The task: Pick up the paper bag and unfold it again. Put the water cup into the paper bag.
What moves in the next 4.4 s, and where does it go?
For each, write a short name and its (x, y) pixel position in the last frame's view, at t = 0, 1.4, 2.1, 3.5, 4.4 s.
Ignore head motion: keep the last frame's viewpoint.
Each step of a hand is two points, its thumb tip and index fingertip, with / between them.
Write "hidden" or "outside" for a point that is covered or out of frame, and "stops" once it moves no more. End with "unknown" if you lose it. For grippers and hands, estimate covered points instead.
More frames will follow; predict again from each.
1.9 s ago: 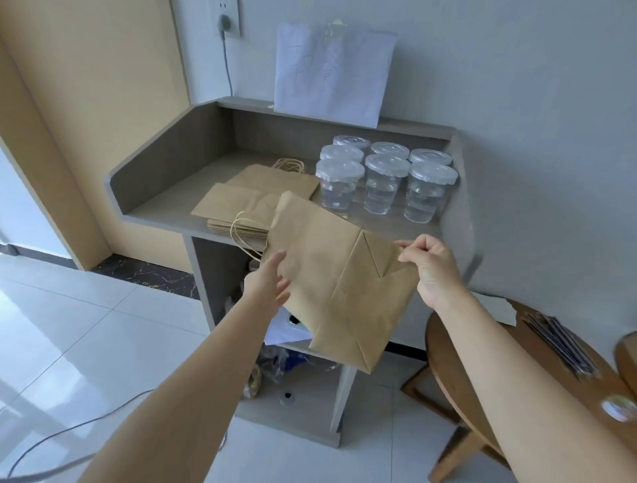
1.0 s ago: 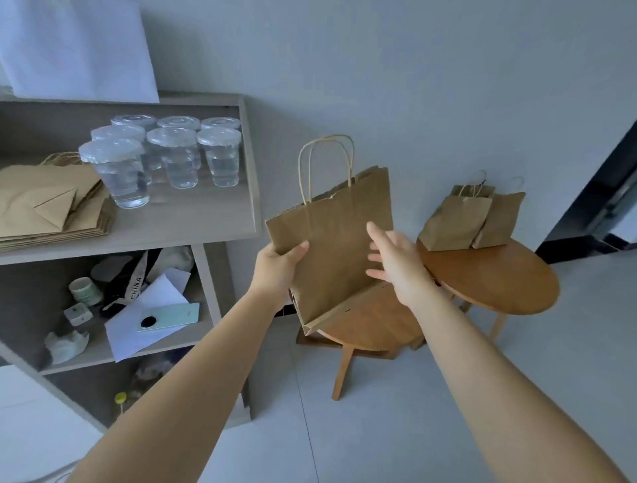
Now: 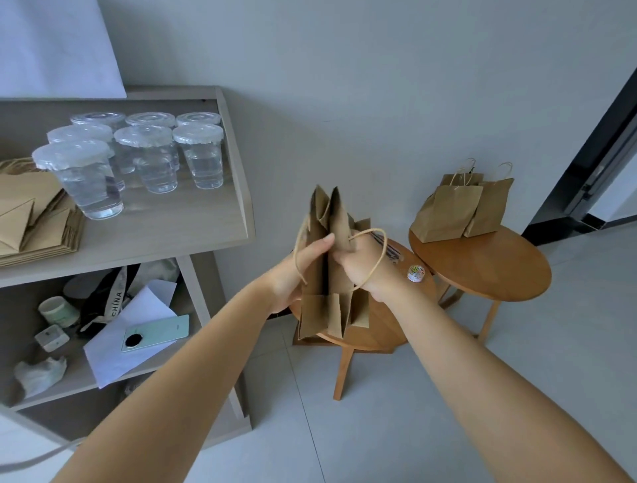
brown paper bag with handles: (331, 269) (339, 276) (360, 310) (355, 289) (355, 289)
left hand: (340, 238)/(348, 245) (304, 262)/(298, 260) (319, 274)/(320, 273) (327, 206)/(322, 210) (105, 193)/(87, 205)
right hand: (336, 251)/(327, 249) (387, 252)/(390, 249) (370, 255)/(371, 256) (323, 186)/(317, 189) (149, 188)/(153, 195)

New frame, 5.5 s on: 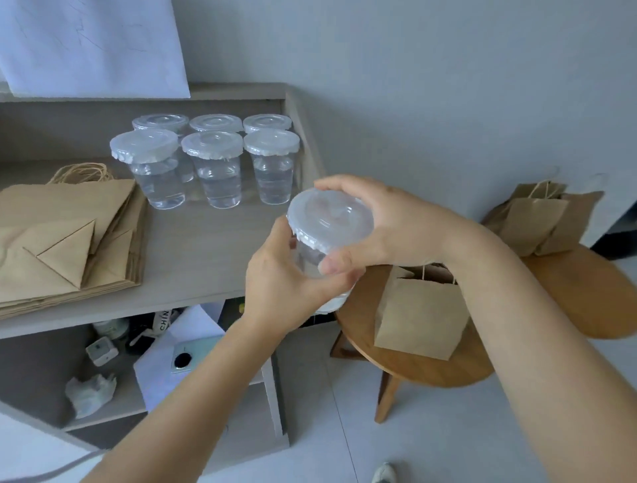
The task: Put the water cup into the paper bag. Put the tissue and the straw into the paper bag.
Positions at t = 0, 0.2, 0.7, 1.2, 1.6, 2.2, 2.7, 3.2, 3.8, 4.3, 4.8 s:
brown paper bag with handles: (420, 311) (420, 311) (420, 311) (420, 311) (432, 312) (412, 315) (416, 324) (420, 331) (417, 337) stops
clear lidded water cup: (327, 244) (397, 270) (501, 263) (497, 240) (494, 239) (450, 273) (436, 299) (432, 320) (443, 313) stops
left hand: (358, 266)/(320, 220) (433, 302)/(398, 244) (433, 269)/(437, 260) (418, 267)/(412, 275) (441, 306)/(424, 274) (436, 313)/(415, 269) (432, 311)/(419, 269) (434, 318)/(416, 269) (425, 276)/(417, 261) (379, 243)/(378, 246) (365, 250)/(353, 245)
right hand: (314, 266)/(308, 182) (393, 295)/(384, 211) (500, 273)/(496, 224) (495, 253)/(494, 213) (486, 252)/(491, 216) (440, 287)/(449, 255) (432, 314)/(435, 276) (432, 338)/(429, 303) (454, 266)/(453, 270) (423, 237)/(418, 241) (395, 253)/(393, 257)

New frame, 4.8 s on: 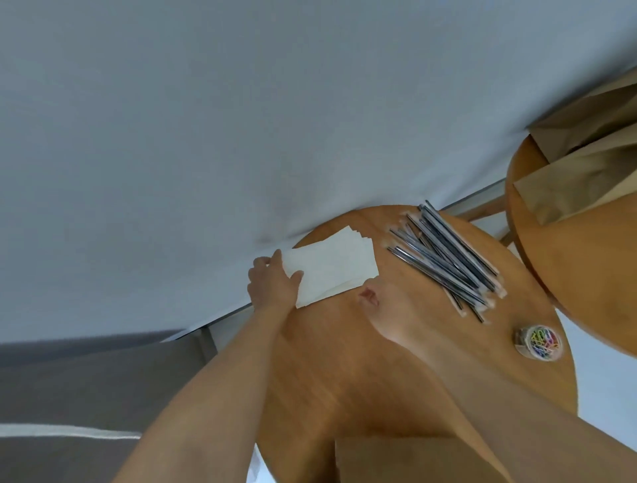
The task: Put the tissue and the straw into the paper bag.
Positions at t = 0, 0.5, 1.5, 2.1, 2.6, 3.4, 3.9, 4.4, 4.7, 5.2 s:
brown paper bag with handles: (408, 461) (408, 461) (408, 461) (408, 461) (408, 461) (408, 461) (413, 458) (414, 477) outside outside
white tissue: (328, 265) (327, 268) (366, 294) (386, 322) (600, 479) hidden outside outside outside outside
wrapped black straw: (433, 276) (433, 276) (433, 276) (422, 304) outside outside outside outside outside hidden
left hand: (298, 267)/(275, 249) (294, 264)/(290, 264) (362, 278)/(363, 275) (380, 299)/(374, 292) (622, 479)/(634, 460) outside outside outside outside outside
right hand: (362, 295)/(358, 299) (362, 294)/(361, 300) (427, 274)/(426, 267) (417, 298)/(431, 305) outside unknown

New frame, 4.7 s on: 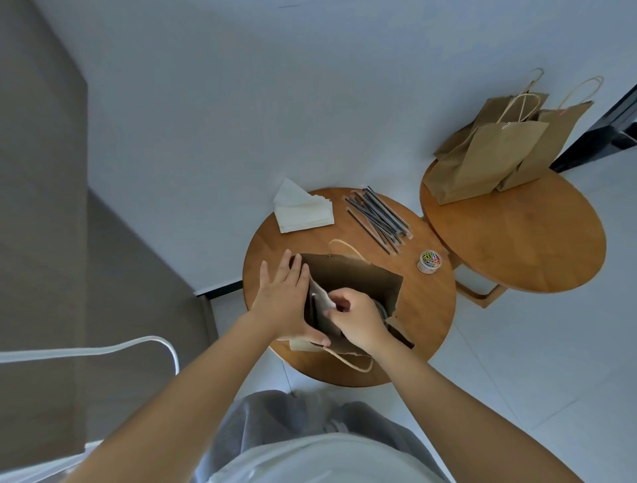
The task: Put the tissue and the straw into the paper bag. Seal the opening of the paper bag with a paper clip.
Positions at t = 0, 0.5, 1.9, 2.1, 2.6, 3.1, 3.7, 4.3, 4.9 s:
brown paper bag with handles: (343, 309) (356, 327) (356, 327) (356, 327) (356, 327) (356, 327) (356, 327) (342, 327) (342, 326)
pink paper clip: hidden hidden hidden hidden hidden (428, 244) (407, 265) (355, 305) (353, 298)
left hand: (331, 334)/(308, 259) (309, 324)/(301, 256) (409, 249)/(410, 258) (419, 252)/(425, 258) (419, 260)/(420, 270) (417, 253)/(418, 262) (382, 241)/(364, 256) (344, 298)/(336, 304) (348, 295)/(340, 301)
right hand: (325, 307)/(326, 292) (395, 324)/(401, 283) (447, 262)/(443, 263) (447, 261)/(444, 264) (428, 265)/(431, 266) (430, 243)/(426, 242) (409, 267)/(405, 259) (362, 305)/(355, 304) (360, 293)/(352, 295)

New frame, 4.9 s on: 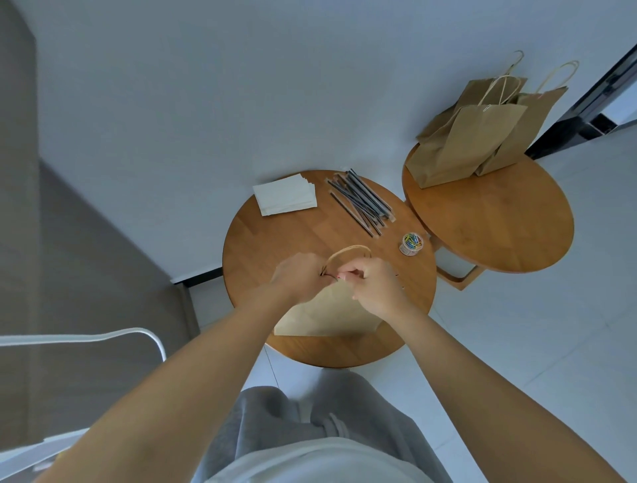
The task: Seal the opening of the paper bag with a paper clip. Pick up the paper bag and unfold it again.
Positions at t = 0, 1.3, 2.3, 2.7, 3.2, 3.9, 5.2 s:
brown paper bag with handles: (326, 307) (326, 309) (338, 296) (418, 248) (484, 183) (482, 172) (479, 194)
pink paper clip: (338, 277) (335, 278) (358, 264) (450, 202) (509, 148) (501, 136) hidden
left hand: (333, 274)/(325, 281) (332, 272)/(327, 281) (317, 255)/(304, 267) (408, 198)/(401, 200) (483, 150)/(477, 162) (478, 140)/(487, 143) (255, 393)/(240, 363)
right hand: (345, 272)/(337, 274) (341, 271)/(333, 276) (403, 273)/(410, 281) (498, 211)/(494, 216) (543, 142)/(536, 146) (525, 133)/(520, 136) (269, 377)/(279, 367)

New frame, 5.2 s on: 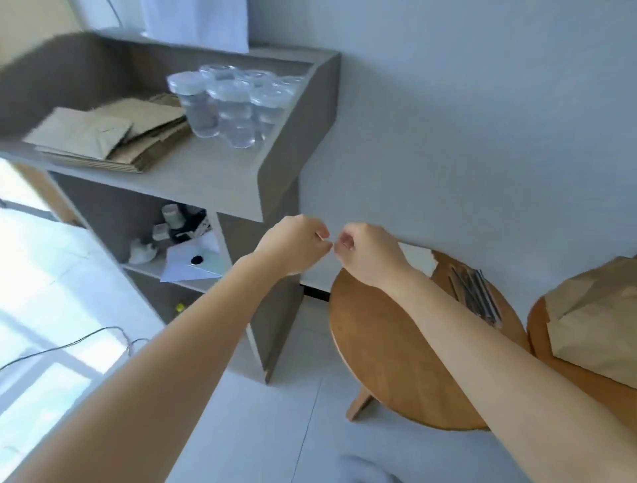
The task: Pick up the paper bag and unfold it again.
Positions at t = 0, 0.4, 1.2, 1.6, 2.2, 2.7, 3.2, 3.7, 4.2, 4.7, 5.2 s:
brown paper bag with handles: (78, 131) (78, 131) (88, 140) (66, 124) (124, 212) (174, 282) (146, 295) (165, 309) (186, 295) (202, 354) (282, 375)
left hand: (329, 239)/(329, 235) (129, 203)/(133, 212) (66, 140)/(43, 133) (25, 104)/(34, 123) (127, 201)/(98, 213) (152, 290)/(157, 283) (135, 270)/(185, 279) (162, 272)/(157, 283) (146, 255)/(160, 258) (196, 309)/(211, 260) (266, 305)/(275, 309)
right hand: (337, 239)/(342, 246) (156, 191)/(164, 198) (110, 133)/(127, 138) (95, 136)/(95, 130) (144, 169)/(210, 209) (198, 278)/(194, 265) (152, 284)/(149, 263) (199, 325)/(178, 330) (235, 320)/(250, 321) (253, 345)/(263, 347) (327, 351)/(332, 361)

